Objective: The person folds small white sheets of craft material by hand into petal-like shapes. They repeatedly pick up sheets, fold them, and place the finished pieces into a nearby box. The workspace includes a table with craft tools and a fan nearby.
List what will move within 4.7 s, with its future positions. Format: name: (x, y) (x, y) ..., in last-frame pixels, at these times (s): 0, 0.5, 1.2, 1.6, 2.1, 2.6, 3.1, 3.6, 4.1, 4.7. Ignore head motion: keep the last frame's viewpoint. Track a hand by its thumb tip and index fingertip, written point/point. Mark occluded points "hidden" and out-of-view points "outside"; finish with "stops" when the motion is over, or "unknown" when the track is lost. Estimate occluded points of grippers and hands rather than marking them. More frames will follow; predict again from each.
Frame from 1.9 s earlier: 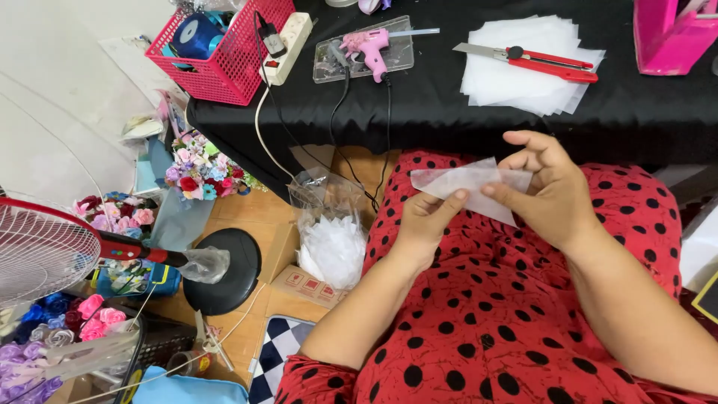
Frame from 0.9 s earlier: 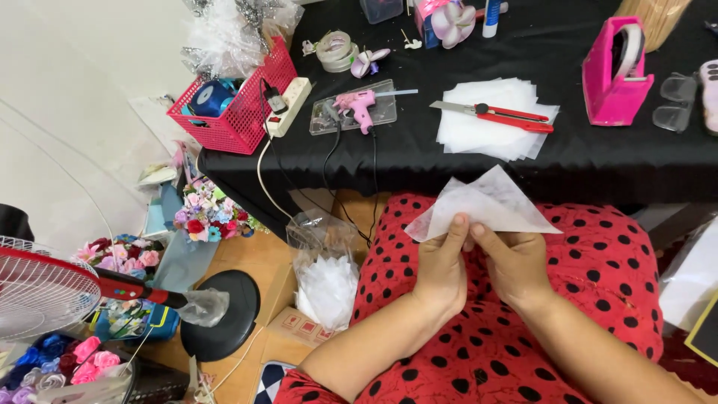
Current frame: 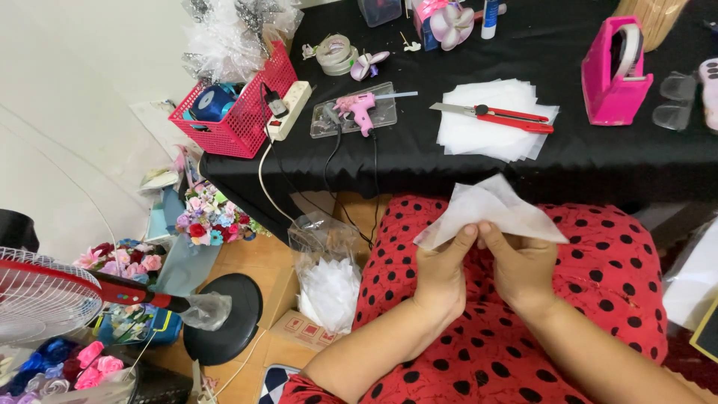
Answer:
white translucent craft sheet: (488, 212) (458, 224) (468, 214) (466, 222) (477, 240) (476, 244) (482, 246) (484, 253) (479, 249) (477, 243)
left hand: (479, 226)/(469, 214) (464, 226)/(453, 212) (475, 235)/(468, 217) (465, 237)/(459, 223) (467, 239)/(471, 241) (477, 245)/(467, 234) (480, 250)/(479, 246) (467, 249)/(468, 257) (464, 246)/(465, 249) (450, 237)/(461, 241)
right hand: (479, 221)/(490, 222) (465, 239)/(468, 232) (483, 230)/(497, 221) (478, 242)/(484, 231) (479, 244)/(479, 229) (484, 245)/(485, 244) (486, 248)/(491, 238) (477, 252)/(486, 231) (477, 265)/(473, 221) (498, 255)/(502, 248)

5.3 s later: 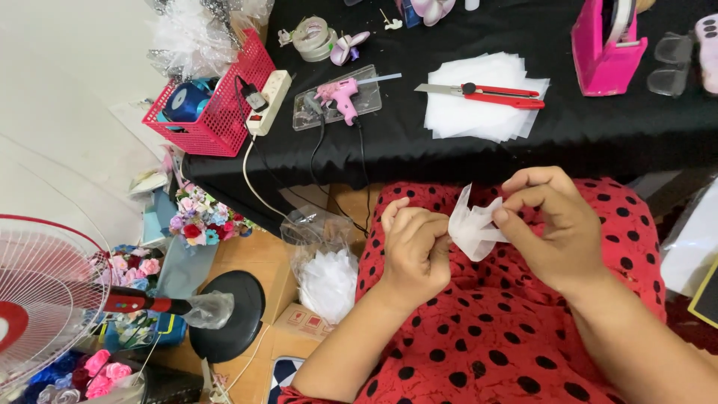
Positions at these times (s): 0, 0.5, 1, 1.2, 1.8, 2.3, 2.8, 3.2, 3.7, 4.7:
white translucent craft sheet: (472, 227) (470, 222) (455, 224) (459, 223) (431, 186) (442, 191) (461, 210) (466, 213) (496, 239) (446, 211)
left hand: (441, 228)/(449, 233) (442, 231)/(449, 231) (444, 227)/(446, 225) (443, 233)/(448, 223) (461, 208)/(458, 199) (466, 207)/(460, 191) (484, 220)/(476, 194) (478, 221)/(471, 202) (489, 246)/(487, 235) (473, 224)/(472, 209)
right hand: (500, 211)/(503, 213) (456, 247)/(484, 243) (449, 276)/(466, 252) (468, 243)/(476, 234) (470, 228)/(475, 223) (472, 203)/(473, 208) (499, 206)/(495, 214) (479, 219)/(480, 217) (493, 243)/(498, 247) (476, 215)/(477, 217)

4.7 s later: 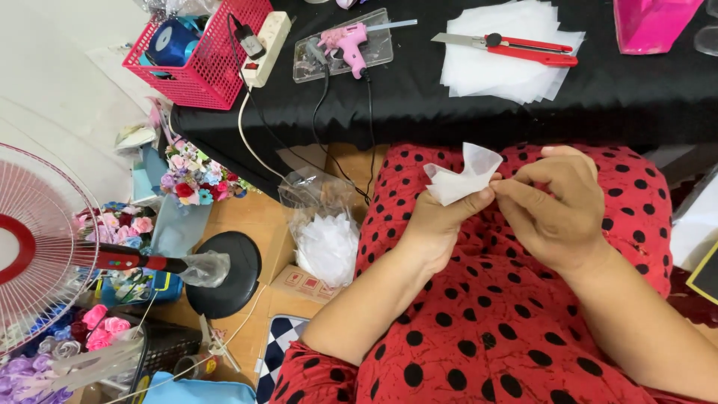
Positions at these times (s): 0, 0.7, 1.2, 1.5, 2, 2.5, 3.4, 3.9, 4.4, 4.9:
white translucent craft sheet: (463, 177) (455, 183) (458, 179) (469, 189) (455, 176) (468, 179) (450, 167) stops
pink tape dispenser: (654, 22) (654, 22) (654, 22) (654, 22) (654, 22) (654, 22) outside outside outside outside
left hand: (491, 192)/(490, 176) (479, 197)/(472, 178) (481, 193)/(472, 178) (490, 204)/(475, 197) (480, 188)/(474, 176) (488, 194)/(482, 181) (472, 177)/(463, 161) (470, 181)/(462, 163) (477, 180)/(473, 164) (473, 179)/(469, 163)
right hand: (498, 183)/(499, 186) (487, 198)/(487, 194) (492, 188)/(495, 191) (497, 201)/(494, 200) (485, 188)/(491, 188) (497, 193)/(493, 196) outside outside outside outside

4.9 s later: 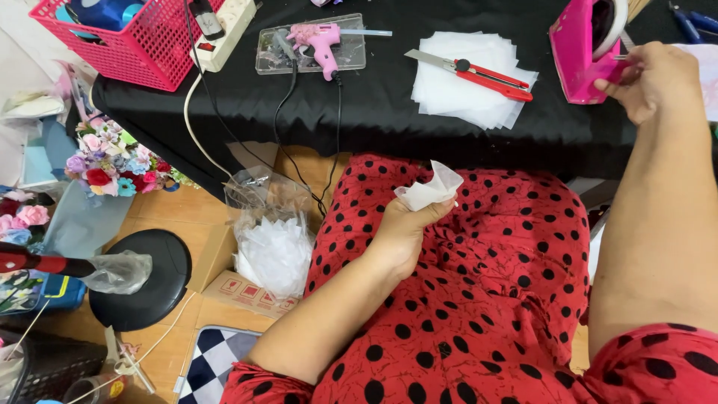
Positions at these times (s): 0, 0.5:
right hand: (628, 57)/(636, 58) (626, 78)/(632, 72)

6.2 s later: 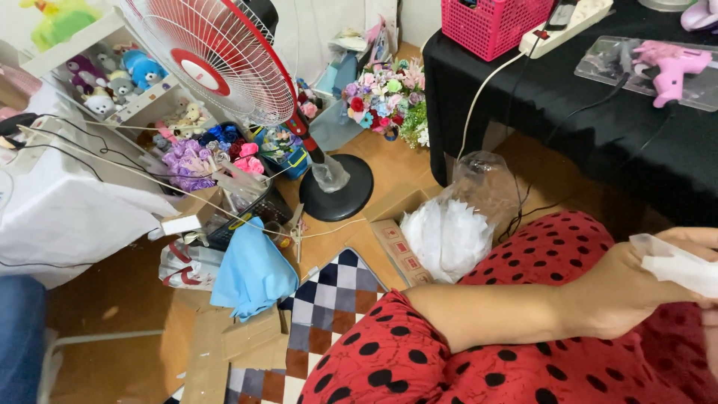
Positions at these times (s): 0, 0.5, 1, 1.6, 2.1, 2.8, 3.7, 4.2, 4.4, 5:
white translucent craft sheet: (682, 265) (695, 258) (708, 267) outside outside outside outside (703, 272) outside outside
left hand: (701, 297)/(716, 254) (710, 288)/outside outside outside outside outside outside outside outside outside

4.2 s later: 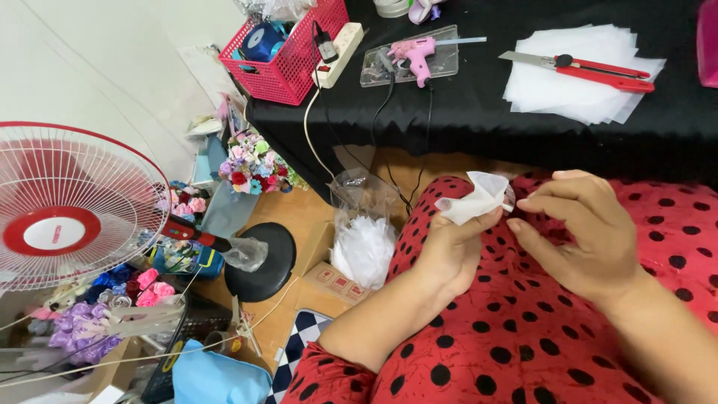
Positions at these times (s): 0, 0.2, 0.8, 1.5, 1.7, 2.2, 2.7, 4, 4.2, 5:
white translucent craft sheet: (473, 200) (474, 197) (486, 207) (495, 198) (489, 191) (499, 196) (491, 194) (514, 213) (512, 217) (495, 191)
strip of clear tape: (508, 199) (509, 197) (521, 211) (525, 213) (520, 206) (530, 210) (516, 209) hidden hidden (523, 202)
left hand: (497, 213)/(495, 198) (498, 211)/(497, 201) (511, 217)/(499, 197) (515, 215)/(510, 206) (510, 206)/(509, 196) (520, 212)/(517, 193) (513, 206)/(506, 190) (522, 219)/(519, 203) (523, 219)/(519, 204) (514, 205)/(517, 200)
right hand: (511, 220)/(526, 206) (510, 216)/(519, 208) (527, 209)/(534, 215) (529, 219)/(525, 213) (538, 212)/(532, 198) (527, 216)/(536, 178) (528, 204)/(527, 200) (546, 200)/(544, 195) (546, 195)/(547, 169) (514, 219)/(515, 213)

